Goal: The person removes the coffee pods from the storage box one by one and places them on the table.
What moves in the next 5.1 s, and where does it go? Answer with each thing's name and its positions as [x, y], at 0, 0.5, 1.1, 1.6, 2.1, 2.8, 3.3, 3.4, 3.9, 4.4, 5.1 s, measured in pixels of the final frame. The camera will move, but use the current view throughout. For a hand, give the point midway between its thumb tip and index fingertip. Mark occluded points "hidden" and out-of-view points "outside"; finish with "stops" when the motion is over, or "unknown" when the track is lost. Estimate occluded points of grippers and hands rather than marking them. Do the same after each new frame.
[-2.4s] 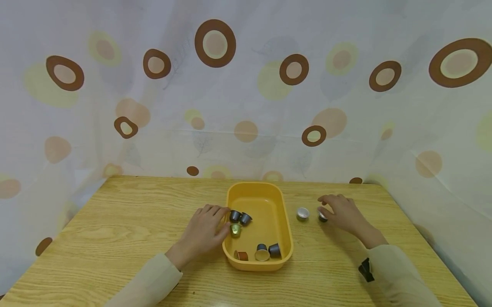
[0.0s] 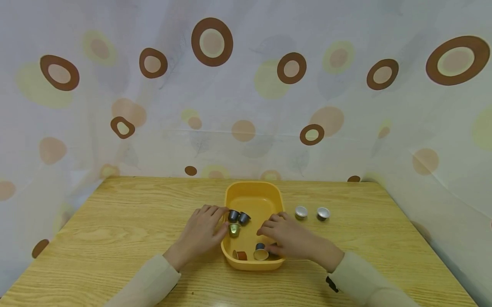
dark coffee pod with silver lid: [261, 252] [261, 252] [261, 253] [260, 252] [259, 250] [257, 250] [258, 250] [258, 250] [258, 248] [261, 240] [267, 225]
right hand: [266, 239] [262, 246] [263, 250] [265, 249] [265, 249] [261, 249] [263, 250] [263, 250] [262, 247] [264, 239] [270, 224]

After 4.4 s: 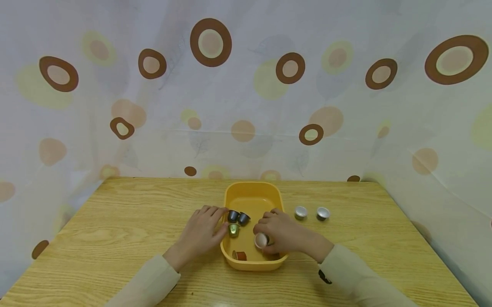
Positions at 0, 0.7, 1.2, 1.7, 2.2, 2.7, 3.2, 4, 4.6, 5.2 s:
dark coffee pod with silver lid: [261, 240] [267, 225] [277, 213] [290, 206] [300, 212] [306, 218] [311, 223] stops
right hand: [263, 240] [270, 224] [279, 213] [292, 207] [303, 211] [309, 217] [312, 222] stops

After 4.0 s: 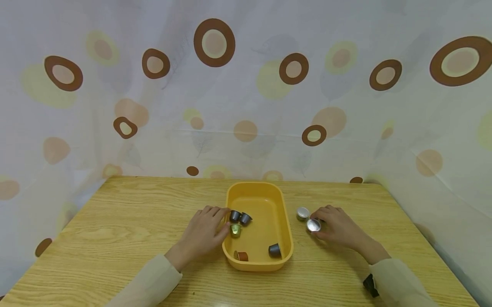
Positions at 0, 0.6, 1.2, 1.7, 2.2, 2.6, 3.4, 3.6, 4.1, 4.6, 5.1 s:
right hand: [314, 224] [313, 224] [314, 223] [313, 219] [303, 217] [290, 219] [276, 234] [275, 237] [275, 244] stops

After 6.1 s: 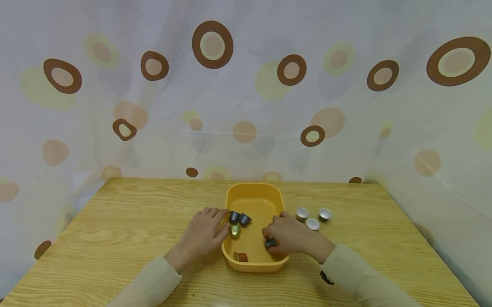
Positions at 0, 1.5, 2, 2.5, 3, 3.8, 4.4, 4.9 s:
dark coffee pod with silver lid: [271, 244] [270, 235] [277, 225] [286, 214] [297, 208] [300, 219] [298, 224] [296, 225]
right hand: [274, 243] [272, 235] [275, 223] [283, 213] [293, 207] [298, 217] [295, 222] [294, 223]

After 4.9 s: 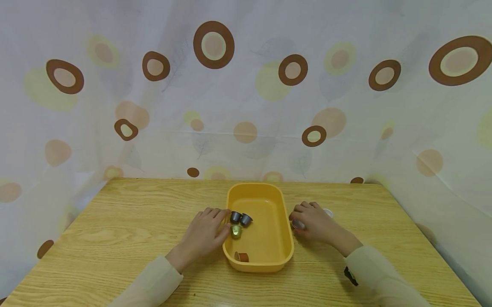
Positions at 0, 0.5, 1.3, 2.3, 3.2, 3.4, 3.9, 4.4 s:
right hand: [296, 223] [295, 223] [295, 214] [280, 210] [261, 217] [258, 219] [254, 217] [252, 216]

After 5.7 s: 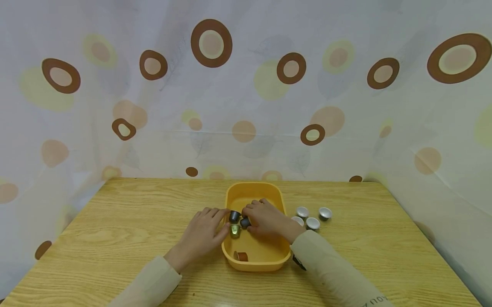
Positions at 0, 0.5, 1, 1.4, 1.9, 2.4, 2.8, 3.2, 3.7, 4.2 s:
dark coffee pod with silver lid: [245, 223] [246, 223] [247, 223] [250, 222] [256, 219] [263, 216] [270, 211] [277, 208] [289, 206] [300, 210]
right hand: [251, 220] [251, 220] [252, 220] [254, 219] [258, 218] [263, 215] [270, 210] [275, 208] [286, 206] [296, 208]

